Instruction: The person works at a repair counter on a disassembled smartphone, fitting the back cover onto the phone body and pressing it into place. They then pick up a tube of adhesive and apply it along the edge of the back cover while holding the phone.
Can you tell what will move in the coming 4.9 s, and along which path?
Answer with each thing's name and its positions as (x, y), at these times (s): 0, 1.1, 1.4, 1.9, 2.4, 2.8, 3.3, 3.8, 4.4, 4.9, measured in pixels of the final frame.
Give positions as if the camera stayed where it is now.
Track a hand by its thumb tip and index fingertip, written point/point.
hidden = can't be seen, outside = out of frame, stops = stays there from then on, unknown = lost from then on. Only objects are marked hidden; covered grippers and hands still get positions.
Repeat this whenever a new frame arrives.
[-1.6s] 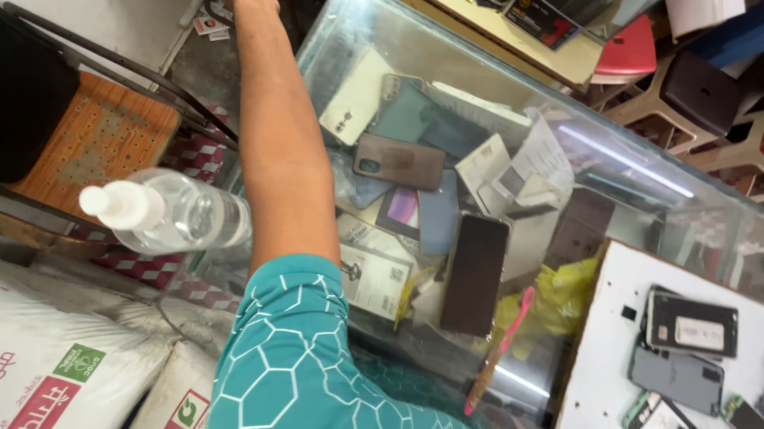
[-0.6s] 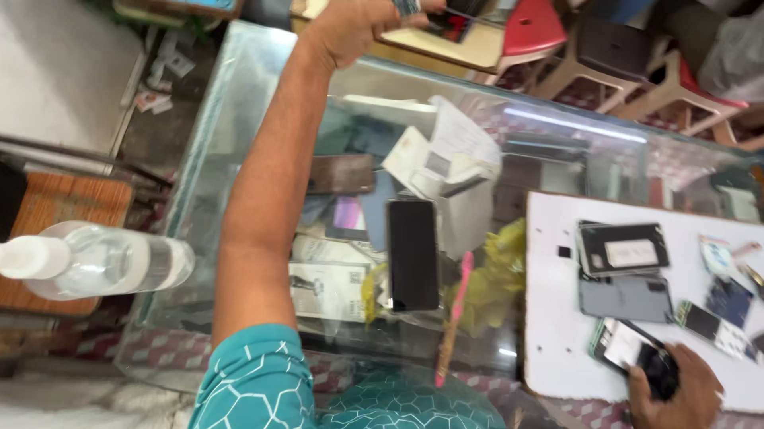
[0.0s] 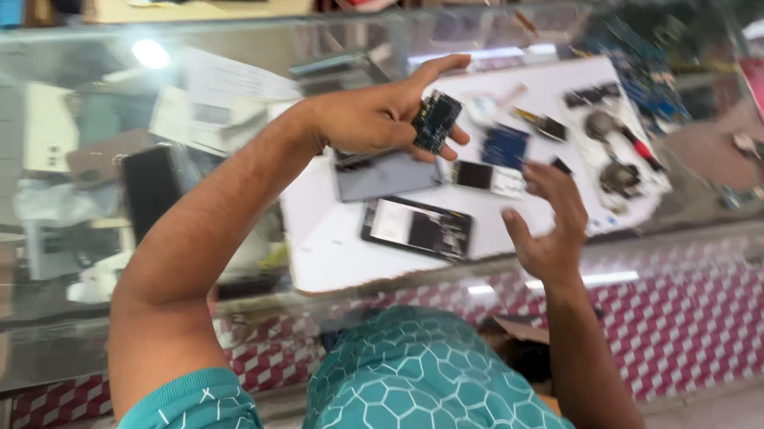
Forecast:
small dark circuit board: (436, 122) (758, 156) (744, 124) (724, 98) hidden hidden hidden hidden hidden hidden
open phone body with exposed battery: (417, 229) (417, 229) (417, 229) (417, 229) (417, 229) (417, 229) (417, 229) (427, 224) (470, 181) (478, 164)
left hand: (422, 140)/(460, 55) (475, 227)/(497, 173) (478, 331)/(504, 304) (497, 316)/(553, 284) (539, 296)/(556, 250) (418, 261)/(397, 200) (469, 257)/(439, 194) (480, 256)/(444, 200) (514, 209)/(449, 151) (473, 166)/(446, 151)
right hand: (506, 206)/(527, 173) (752, 160)/outside (755, 118)/(754, 98) (760, 103)/outside (598, 199)/(597, 169) (501, 204)/(490, 169) (518, 182)/(513, 165) (529, 175)/(522, 159) (516, 190)/(510, 169) (511, 183)/(505, 174)

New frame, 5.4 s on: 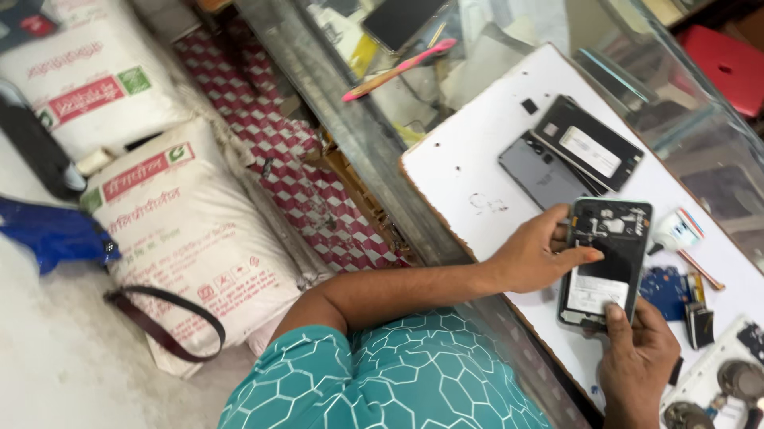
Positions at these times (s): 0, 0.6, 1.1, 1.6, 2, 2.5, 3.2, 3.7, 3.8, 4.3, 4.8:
open phone body with exposed battery: (605, 265) (599, 253) (602, 258) (586, 255) (574, 249) (563, 252) (537, 260) (540, 238) (537, 241) (524, 255) (551, 245)
thin copper-coloured screwdriver: (701, 269) (701, 269) (701, 269) (701, 269) (701, 269) (701, 269) (715, 276) (751, 260) (758, 261) (692, 283) (615, 309)
left hand: (597, 261)/(589, 229) (590, 275)/(590, 226) (584, 275)/(591, 222) (584, 284)/(585, 210) (590, 282)/(585, 212) (559, 253)/(567, 225) (556, 269)/(569, 225) (521, 296)/(570, 228) (515, 284)/(565, 235) (486, 275)/(538, 255) (472, 255)/(540, 218)
right hand: (613, 307)/(613, 295) (601, 307)/(610, 281) (616, 307)/(615, 277) (585, 309)/(610, 286) (559, 318)/(593, 290) (572, 317)/(581, 274) (718, 288)/(725, 284) (732, 277)/(735, 274) (731, 267)/(736, 265) (739, 389)/(749, 391) (614, 309)/(686, 334)

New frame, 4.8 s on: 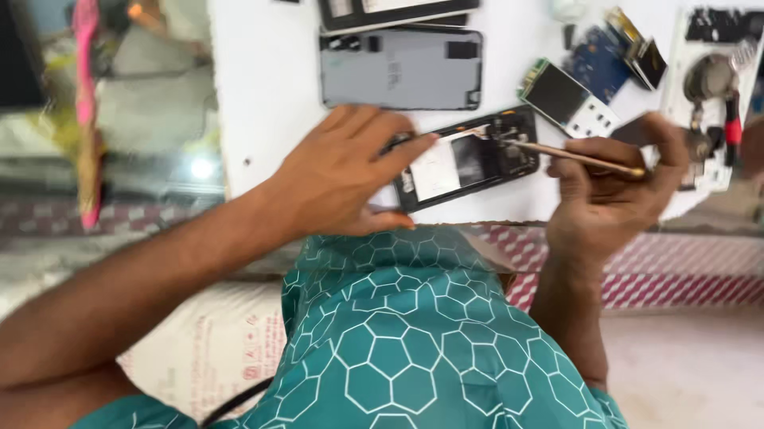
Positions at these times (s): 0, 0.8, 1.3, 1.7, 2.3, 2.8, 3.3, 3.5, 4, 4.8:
open phone body with exposed battery: (466, 158) (472, 152) (467, 155) (466, 155) (468, 155) (461, 154) (479, 151) stops
thin copper-coloured screwdriver: (573, 157) (455, 183) (448, 174) (450, 174) (544, 141) (524, 133) (574, 95) (584, 96) (598, 178) (575, 116)
left hand: (403, 232)/(430, 140) (412, 231)/(412, 133) (411, 231)/(407, 138) (410, 226)/(403, 139) (411, 225)/(406, 137) (422, 222)/(423, 126) (436, 219)/(428, 122) (437, 208)/(425, 120) (434, 209)/(422, 123) (432, 214)/(423, 125)
right hand: (571, 156)/(658, 128) (429, 183)/(451, 174) (428, 172)/(451, 167) (425, 163)/(454, 163) (525, 124)/(552, 136) (506, 124)/(536, 129) (552, 87)/(580, 81) (569, 88)/(604, 77) (568, 168)/(613, 169) (563, 112)/(587, 125)

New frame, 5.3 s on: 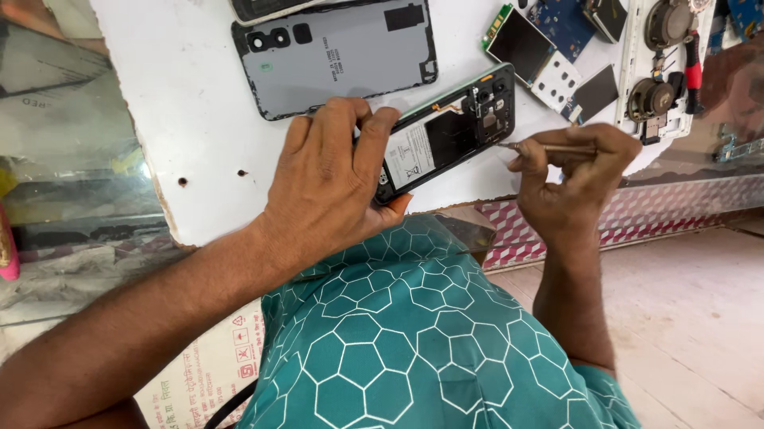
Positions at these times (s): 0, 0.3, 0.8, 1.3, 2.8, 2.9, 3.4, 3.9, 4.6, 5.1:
open phone body with exposed battery: (444, 135) (462, 139) (454, 133) (454, 134) (443, 143) (445, 138) (439, 136) (419, 133) (403, 150) (405, 141)
thin copper-coloured screwdriver: (549, 148) (505, 171) (512, 174) (521, 171) (419, 147) (421, 154) (500, 180) (545, 150) (573, 155) (534, 98)
left hand: (400, 200)/(384, 113) (402, 195)/(409, 108) (406, 201)/(412, 93) (407, 206)/(411, 94) (371, 211)/(405, 99) (379, 210)/(404, 98) (374, 205)/(403, 93) (363, 212)/(383, 89) (347, 229)/(352, 117) (346, 220)/(351, 111)
right hand: (531, 139)/(576, 134) (492, 166)/(535, 162) (488, 160)/(530, 164) (504, 159)/(544, 167) (390, 157)/(441, 150) (391, 164)/(440, 157) (477, 169)/(518, 181) (524, 132)/(560, 150) (542, 159)/(606, 98) (537, 114)/(557, 98)

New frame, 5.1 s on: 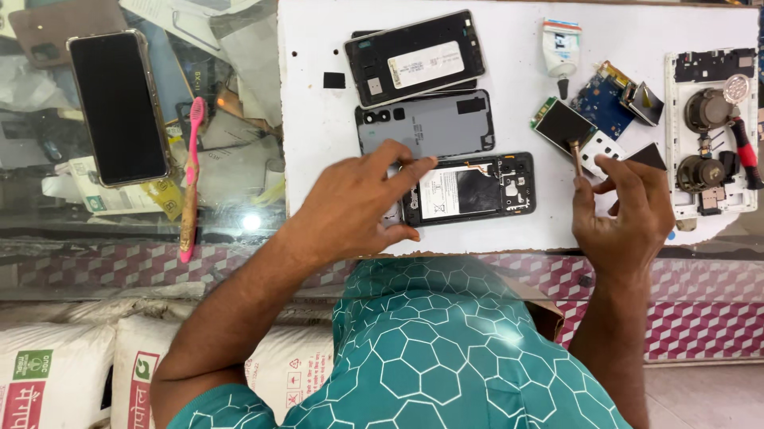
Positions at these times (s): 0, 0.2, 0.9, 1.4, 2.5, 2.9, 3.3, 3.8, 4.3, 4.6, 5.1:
thin copper-coloured screwdriver: (579, 164) (565, 176) (565, 176) (565, 176) (565, 176) (565, 176) (565, 176) (565, 176) hidden hidden hidden
grey phone back cover: (425, 127) (425, 127) (424, 132) (456, 159) (474, 187) (479, 179) (478, 183) (464, 191) (478, 169) (464, 179) (458, 188)
left hand: (415, 244)/(428, 162) (399, 199)/(395, 141) (380, 166)/(354, 116) (376, 149)/(372, 138) (397, 145)/(397, 137) (360, 110)/(362, 105) (405, 140)/(408, 130) (395, 148)/(389, 144) (397, 135)/(403, 125) (400, 144)/(403, 133) (384, 139)/(384, 135)
right hand: (582, 178)/(598, 164) (591, 189)/(605, 182) (597, 192)/(602, 186) (583, 187)/(585, 176) (502, 180)/(502, 164) (513, 175)/(509, 163) (505, 183)/(503, 167) (505, 182)/(501, 170) (532, 158)/(528, 154) (520, 165)/(517, 160) (508, 177)/(509, 169)

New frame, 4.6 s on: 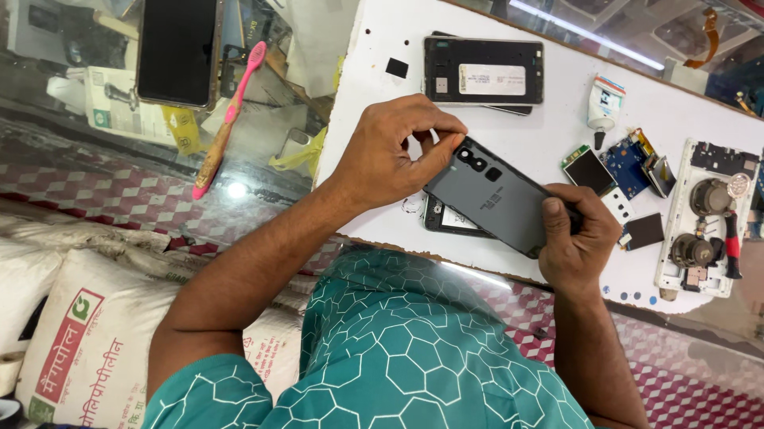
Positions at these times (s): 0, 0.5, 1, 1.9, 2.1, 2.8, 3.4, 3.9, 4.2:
grey phone back cover: (497, 194) (489, 200) (509, 188) (500, 149) (501, 150) (480, 138) (482, 148) (485, 154) (484, 142)
left hand: (457, 141)/(462, 132) (439, 133)/(441, 130) (425, 122)/(409, 143) (431, 117)/(442, 108) (433, 115)/(443, 106) (474, 175)/(472, 175) (474, 185)/(472, 187) (477, 188)/(475, 190) (473, 181)/(471, 183)
right hand: (550, 196)/(546, 192) (535, 204)/(537, 197) (566, 193)/(561, 185) (572, 187)/(561, 165) (570, 195)/(570, 162) (551, 194)/(556, 170) (561, 187)/(554, 178) (561, 190)/(559, 180) (584, 186)/(564, 172)

